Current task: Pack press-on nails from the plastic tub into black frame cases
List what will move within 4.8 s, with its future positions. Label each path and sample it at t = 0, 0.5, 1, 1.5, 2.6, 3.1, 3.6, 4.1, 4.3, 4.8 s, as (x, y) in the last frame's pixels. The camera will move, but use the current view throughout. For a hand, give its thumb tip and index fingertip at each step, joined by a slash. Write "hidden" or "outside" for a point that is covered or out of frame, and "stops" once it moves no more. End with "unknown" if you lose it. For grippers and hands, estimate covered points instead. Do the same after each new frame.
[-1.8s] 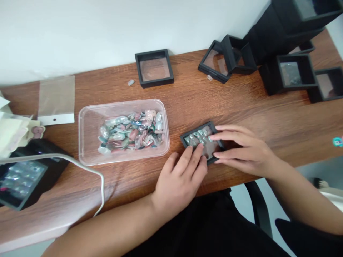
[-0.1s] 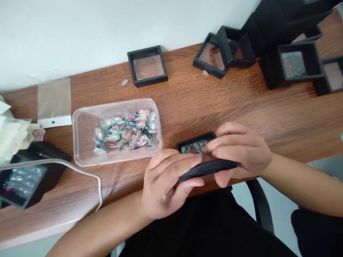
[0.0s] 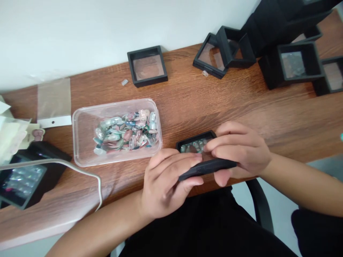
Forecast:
black frame case with green nails: (204, 157) (209, 165) (209, 165) (203, 157) (199, 153) (196, 145) (204, 152) (207, 147) (211, 143) (215, 156)
left hand: (205, 181)/(201, 162) (201, 175)/(203, 160) (206, 180)/(205, 162) (195, 172)/(202, 164) (205, 180)/(202, 169) (200, 170)/(204, 164) (199, 179)/(210, 172) (203, 180)/(216, 173) (205, 183)/(218, 175) (207, 192)/(183, 147)
right hand: (219, 185)/(218, 163) (227, 190)/(218, 159) (223, 187)/(216, 157) (217, 179)/(213, 162) (211, 176)/(216, 164) (209, 171)/(218, 157) (213, 134)/(207, 124) (217, 137)/(211, 136) (221, 127)/(216, 130) (216, 131)/(216, 141)

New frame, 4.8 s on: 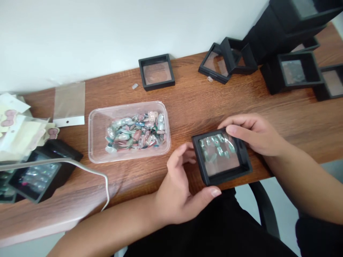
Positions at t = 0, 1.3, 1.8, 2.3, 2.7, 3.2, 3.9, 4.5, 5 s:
black frame case with green nails: (221, 155) (222, 144) hidden (49, 152) (40, 185) (41, 174) (31, 179) (22, 194) (33, 158)
left hand: (214, 189)/(192, 145) (216, 193)/(213, 164) (206, 191)/(224, 198) (226, 202)/(227, 195) (224, 204)/(226, 198) (223, 208)/(222, 198) (223, 207)/(224, 194) (223, 206)/(226, 186) (219, 208)/(228, 186)
right hand: (222, 131)/(222, 141) (229, 149)/(248, 159) unknown

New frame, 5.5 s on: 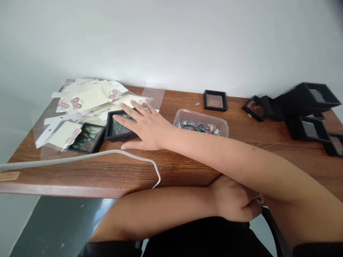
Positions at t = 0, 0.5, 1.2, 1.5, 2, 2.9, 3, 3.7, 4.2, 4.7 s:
empty black frame case: (215, 101) (215, 101) (244, 105) (276, 129) (271, 160) (249, 151) (249, 152) (267, 154) (254, 160) (253, 148)
left hand: (259, 207)/(261, 199) (253, 200)/(258, 201) (258, 195)/(272, 178) (252, 186)/(267, 160) (249, 177)/(262, 169) (253, 180)/(262, 159) (250, 179)/(262, 159) (247, 174)/(262, 175) (259, 179)/(259, 171) (251, 170)/(257, 164)
right hand: (123, 146)/(114, 116) (239, 104)/(232, 102) (251, 117)/(252, 118) (305, 140)/(295, 142) (298, 174)/(281, 167) (261, 171)/(255, 170) (260, 171)/(254, 170) (273, 168)/(276, 172) (245, 172)/(244, 176) (262, 167)/(263, 170)

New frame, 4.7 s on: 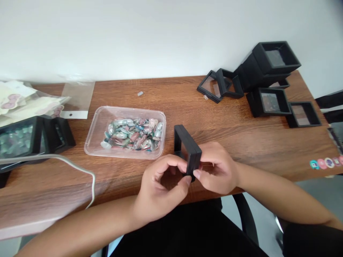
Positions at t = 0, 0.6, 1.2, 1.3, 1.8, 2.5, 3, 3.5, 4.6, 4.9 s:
empty black frame case: (187, 151) (181, 151) (186, 150) (185, 153) (183, 152) (208, 151) (209, 158) (195, 148) (188, 127) (188, 127)
left hand: (187, 178)/(187, 174) (188, 180)/(186, 178) (185, 181)/(184, 175) (185, 184)/(185, 178) (187, 185)/(188, 173) (189, 181)/(180, 172) (200, 192)/(204, 174) (197, 183)/(194, 161) (184, 190)/(188, 175) (183, 189)/(183, 180)
right hand: (197, 173)/(196, 179) (197, 172)/(194, 177) (192, 176)/(201, 179) (193, 179)/(204, 183) (193, 178)/(194, 184) (240, 139)/(246, 154) (226, 136)/(234, 147) (203, 136)/(205, 132) (111, 145)/(119, 142) (126, 139)/(129, 140)

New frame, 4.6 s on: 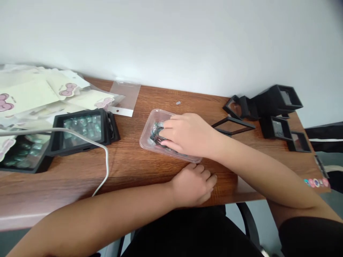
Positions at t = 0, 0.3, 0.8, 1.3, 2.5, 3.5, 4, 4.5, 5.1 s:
empty black frame case: (232, 128) (232, 128) (232, 128) (232, 128) (232, 128) (223, 148) (223, 149) stops
pale pink press-on nail: hidden hidden (184, 132) (215, 138) (221, 147) (215, 160) (213, 156) (210, 152) (215, 155)
left hand: (212, 191)/(214, 178) (212, 190)/(210, 182) (211, 189)/(211, 182) (211, 187)/(213, 181) (210, 184)/(210, 160) (210, 188)/(217, 171) stops
right hand: (166, 141)/(168, 139) (171, 138)/(171, 140) (191, 136)/(183, 135) (220, 144)/(220, 144) (223, 150)/(225, 153) (218, 162)/(220, 163) (216, 158)/(217, 160) (217, 154)/(210, 152) (218, 155)/(215, 155)

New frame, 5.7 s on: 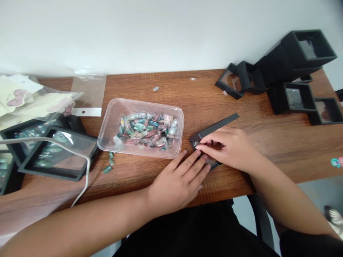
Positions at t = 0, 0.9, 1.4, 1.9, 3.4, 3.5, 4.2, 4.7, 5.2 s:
empty black frame case: (211, 141) (211, 143) (217, 161) (210, 158) (210, 142) (210, 141) (212, 138) stops
green press-on nail: hidden hidden hidden hidden (255, 163) (248, 164) hidden hidden (208, 185)
left hand: (203, 186)/(209, 166) (205, 193)/(208, 166) (205, 197)/(207, 168) (204, 192)/(208, 167) (202, 192)/(208, 166) (202, 190)/(208, 167) (204, 192)/(216, 186) (202, 188)/(213, 185) (202, 188)/(214, 178)
right hand: (200, 145)/(204, 146) (209, 152)/(207, 154) (144, 129)/(149, 131) (135, 119)/(139, 126) (255, 161)/(248, 166) (245, 163)/(240, 165) (211, 195)/(211, 195) (209, 183)/(211, 188) (243, 156)/(243, 148)

